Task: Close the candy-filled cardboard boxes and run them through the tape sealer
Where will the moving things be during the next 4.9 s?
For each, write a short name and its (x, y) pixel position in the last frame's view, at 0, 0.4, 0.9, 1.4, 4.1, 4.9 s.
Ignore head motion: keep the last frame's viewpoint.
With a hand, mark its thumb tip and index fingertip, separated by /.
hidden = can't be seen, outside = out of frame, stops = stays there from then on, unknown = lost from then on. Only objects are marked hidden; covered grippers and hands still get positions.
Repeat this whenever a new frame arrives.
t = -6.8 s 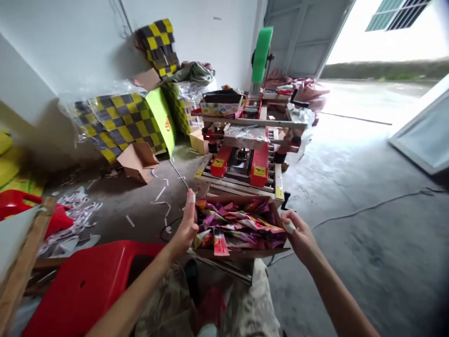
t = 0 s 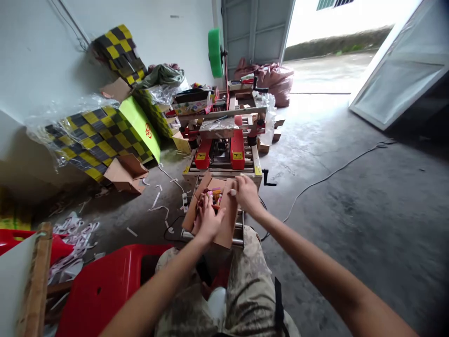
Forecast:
candy-filled cardboard box: (213, 210) (218, 215) (222, 210) (224, 212) hidden hidden
left hand: (224, 207)/(212, 192) (202, 206)/(192, 187) (218, 198)/(216, 186) (222, 200)/(221, 188) unknown
right hand: (232, 190)/(234, 179) (222, 198)/(223, 185) (222, 201)/(220, 187) (231, 197)/(224, 191) unknown

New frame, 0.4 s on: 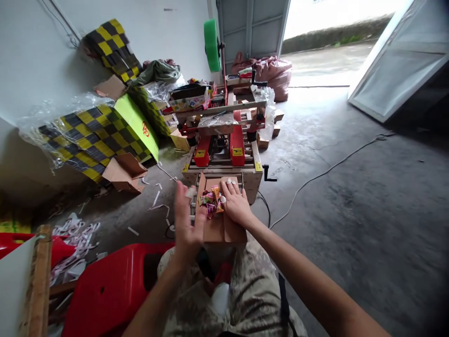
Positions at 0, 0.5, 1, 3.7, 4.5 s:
left hand: (204, 203)/(193, 183) (220, 194)/(217, 183) (223, 196)/(222, 184) unknown
right hand: (224, 194)/(224, 181) (223, 197)/(222, 183) (233, 193)/(226, 187) unknown

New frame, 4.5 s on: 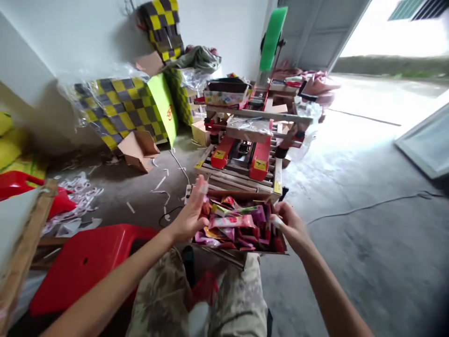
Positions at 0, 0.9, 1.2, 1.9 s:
candy-filled cardboard box: (237, 223) (228, 222) (227, 226) (237, 226)
right hand: (272, 211)/(274, 210) (256, 238)/(247, 218) (249, 219)/(260, 199) (228, 210)/(237, 195)

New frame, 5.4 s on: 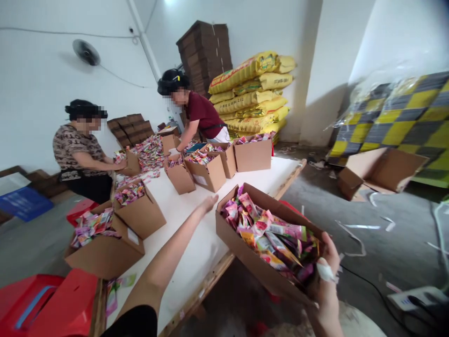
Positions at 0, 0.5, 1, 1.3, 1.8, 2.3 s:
candy-filled cardboard box: (270, 242) outside hidden hidden hidden hidden

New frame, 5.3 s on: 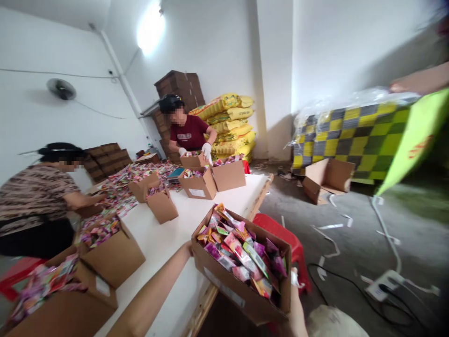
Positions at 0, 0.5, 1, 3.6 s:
candy-filled cardboard box: (240, 262) outside hidden hidden

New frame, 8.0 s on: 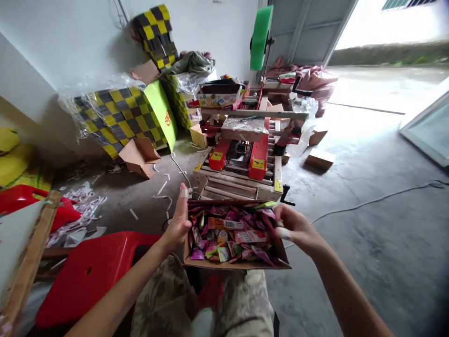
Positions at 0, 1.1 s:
candy-filled cardboard box: (235, 235) (231, 213)
left hand: (191, 224)/(188, 191) (237, 215)/(229, 196)
right hand: (273, 224)/(279, 220) (242, 209)/(243, 193)

